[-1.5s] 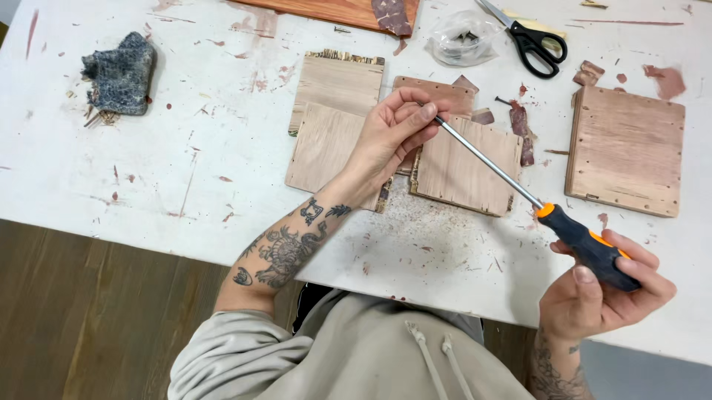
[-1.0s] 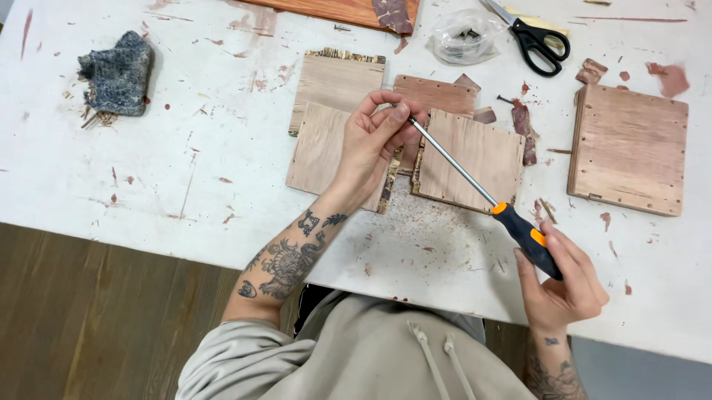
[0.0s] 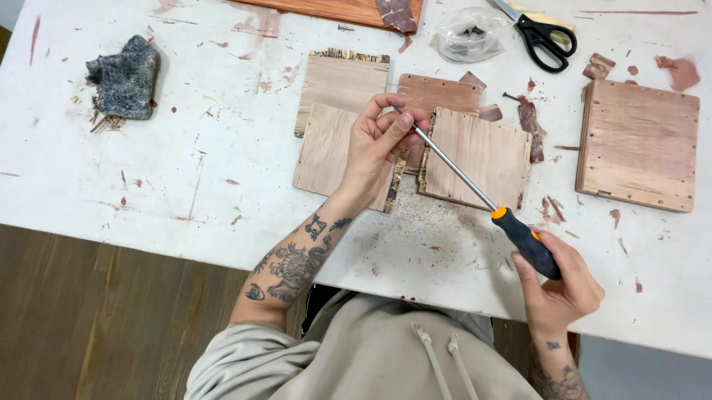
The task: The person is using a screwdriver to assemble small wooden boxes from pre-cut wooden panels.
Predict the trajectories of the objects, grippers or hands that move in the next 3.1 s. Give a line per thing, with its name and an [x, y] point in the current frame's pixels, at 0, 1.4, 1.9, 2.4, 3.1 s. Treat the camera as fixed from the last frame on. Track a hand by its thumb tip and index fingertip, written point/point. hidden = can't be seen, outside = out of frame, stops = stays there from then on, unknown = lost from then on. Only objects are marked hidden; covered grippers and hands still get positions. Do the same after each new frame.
black and orange screwdriver: [497, 211] [507, 218] [575, 229] [589, 246] [580, 244]
black screw: [400, 112] [453, 92] [509, 108] [501, 134] [479, 141]
left hand: [409, 118]/[404, 105] [403, 106]/[429, 103] [426, 143]/[421, 140] [398, 212]/[398, 172] [355, 232]/[387, 140]
right hand: [519, 250]/[543, 236] [520, 259]/[514, 228] [589, 270]/[588, 244] [610, 290]/[613, 252] [605, 287]/[623, 269]

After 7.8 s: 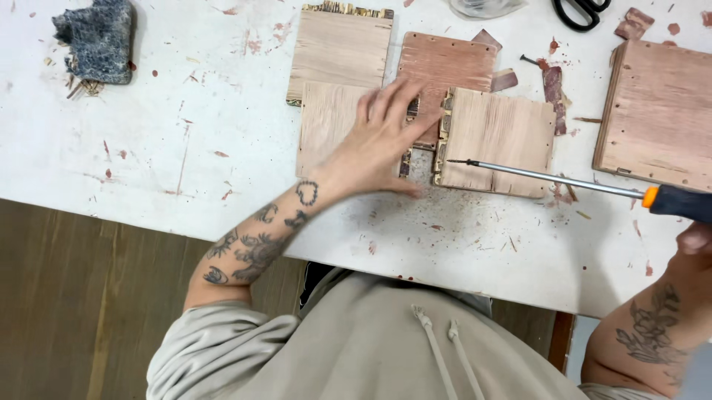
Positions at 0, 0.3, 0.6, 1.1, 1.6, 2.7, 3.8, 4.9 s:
black and orange screwdriver: hidden [605, 190] [587, 176] [585, 174] [587, 170] [555, 164] [520, 171] [518, 166]
black screw: hidden [453, 168] [447, 163] [448, 166] [449, 163] [442, 164] [437, 168] [437, 171]
pale plywood panel with wide gold strip: [339, 128] [354, 135] stops
left hand: [420, 200]/[445, 105] [430, 215]/[421, 147] [428, 212]/[417, 139] [426, 210]/[427, 151] [433, 210]/[440, 156] [434, 201]/[444, 155] [422, 182]/[434, 154] [422, 182]/[432, 155]

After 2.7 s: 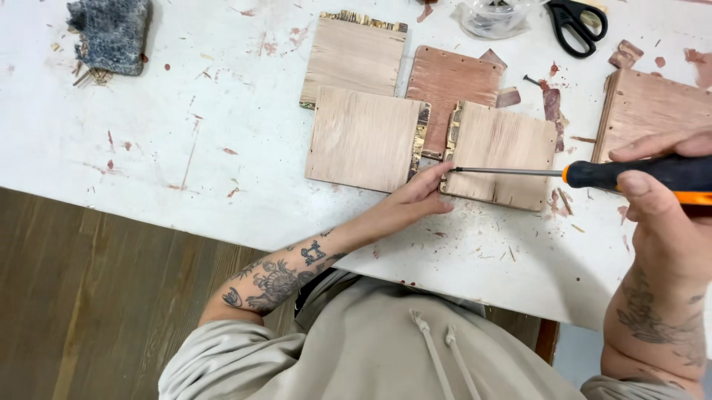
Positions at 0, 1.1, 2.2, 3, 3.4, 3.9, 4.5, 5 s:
black and orange screwdriver: [567, 173] [545, 175] [543, 171] [545, 165] [549, 169] [555, 167] [672, 196] [565, 179]
pale plywood panel with chipped gold edge: [500, 156] [502, 153] [501, 153] [500, 153] [504, 154] [508, 154] [509, 152] [510, 136]
left hand: [449, 205]/[457, 162] [439, 185]/[448, 160] [439, 186]/[446, 161] [438, 182]/[446, 159] [439, 182]/[446, 159] [439, 183]/[444, 160] [434, 179]/[442, 158] [437, 179]/[449, 159]
right hand: [632, 174]/[682, 146] [601, 168]/[664, 149] [665, 206]/[687, 105] [644, 181]/[651, 126] [655, 194]/[689, 110] [620, 171]/[693, 101] [666, 184]/[651, 175] [469, 186]/[474, 177]

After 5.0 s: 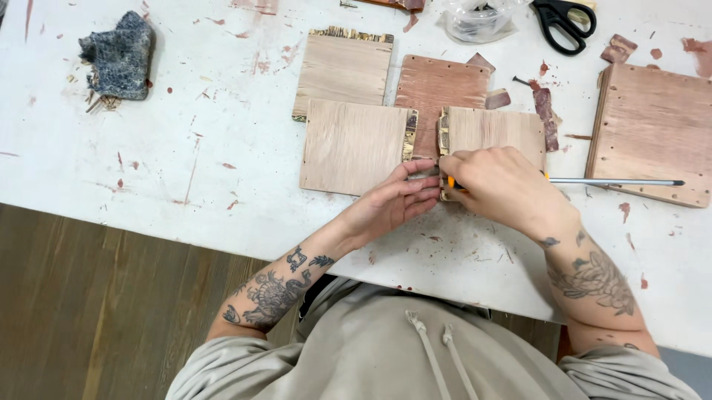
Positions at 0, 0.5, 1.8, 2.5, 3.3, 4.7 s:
black and orange screwdriver: [547, 178] [552, 179] [534, 156] [569, 161] [579, 152] [570, 206]
pale plywood panel with wide gold strip: [357, 148] [357, 148] [384, 145] [425, 153] [442, 138] [438, 163]
pale plywood panel with chipped gold edge: [493, 138] [495, 136] [505, 133] [516, 155] [515, 149] [509, 157]
left hand: [420, 183]/[435, 163] [420, 183]/[435, 165] [372, 205]/[408, 97] [401, 215]/[464, 100] [422, 202]/[488, 81] [419, 224]/[472, 122]
right hand: [454, 189]/[459, 180] [458, 187]/[468, 177] [513, 165]/[524, 174] [524, 181]/[550, 184] [527, 180]/[546, 167] [509, 202]/[521, 197]

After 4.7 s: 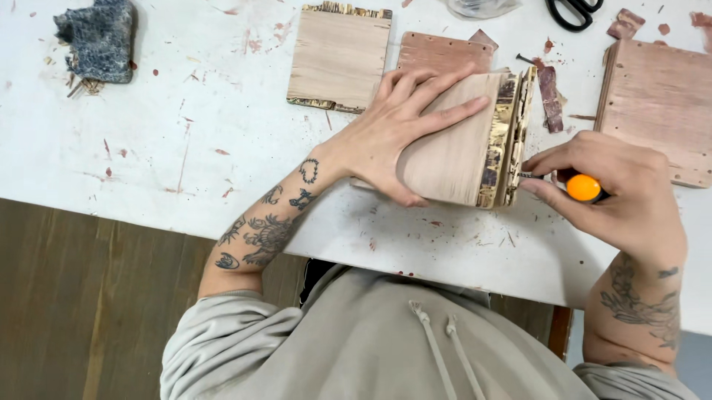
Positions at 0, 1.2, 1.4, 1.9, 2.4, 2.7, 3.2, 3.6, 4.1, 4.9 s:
black and orange screwdriver: [585, 188] [592, 201] [592, 202] [595, 201] [595, 200] [597, 201] [590, 204] stops
pale plywood panel with wide gold strip: [445, 144] [453, 142] [453, 142] [454, 140] [456, 139] [462, 139] [460, 142] stops
left hand: [425, 209]/[482, 101] [434, 209]/[486, 94] [432, 210]/[488, 93] [432, 213]/[490, 90] [433, 211]/[490, 89] [441, 207]/[492, 92] [445, 207]/[485, 97] [440, 208]/[487, 92] [433, 212]/[477, 92] [431, 216]/[482, 93]
right hand: [520, 184]/[533, 179] [531, 178]/[542, 177] stops

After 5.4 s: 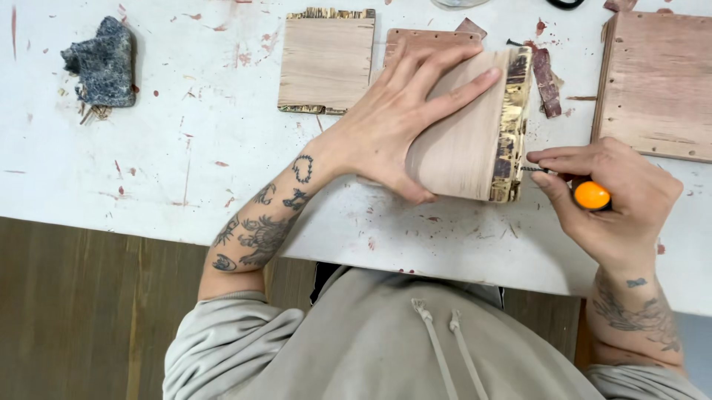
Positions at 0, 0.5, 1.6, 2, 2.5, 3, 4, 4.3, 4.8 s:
black and orange screwdriver: [592, 196] [596, 215] stops
black screw: [534, 169] [540, 184] [536, 192] stops
pale plywood panel with wide gold strip: [458, 131] [477, 137] [462, 138] stops
pale plywood panel with chipped gold edge: [525, 128] [553, 125] [535, 146] [536, 144] [539, 142] [539, 144] [534, 146] [537, 145] [539, 143]
left hand: [437, 202]/[492, 74] [439, 207]/[522, 76] [430, 206]/[515, 76] [432, 204]/[517, 76] [431, 204]/[528, 77] [432, 201]/[529, 76] [425, 206]/[518, 79] stops
right hand: [534, 163]/[543, 169] [542, 181]/[550, 184] [538, 188]/[548, 198] [535, 188]/[545, 190] [539, 188]/[549, 195] [538, 188]/[547, 196] [529, 195]/[541, 186] [536, 187]/[545, 193] [540, 187]/[548, 192]

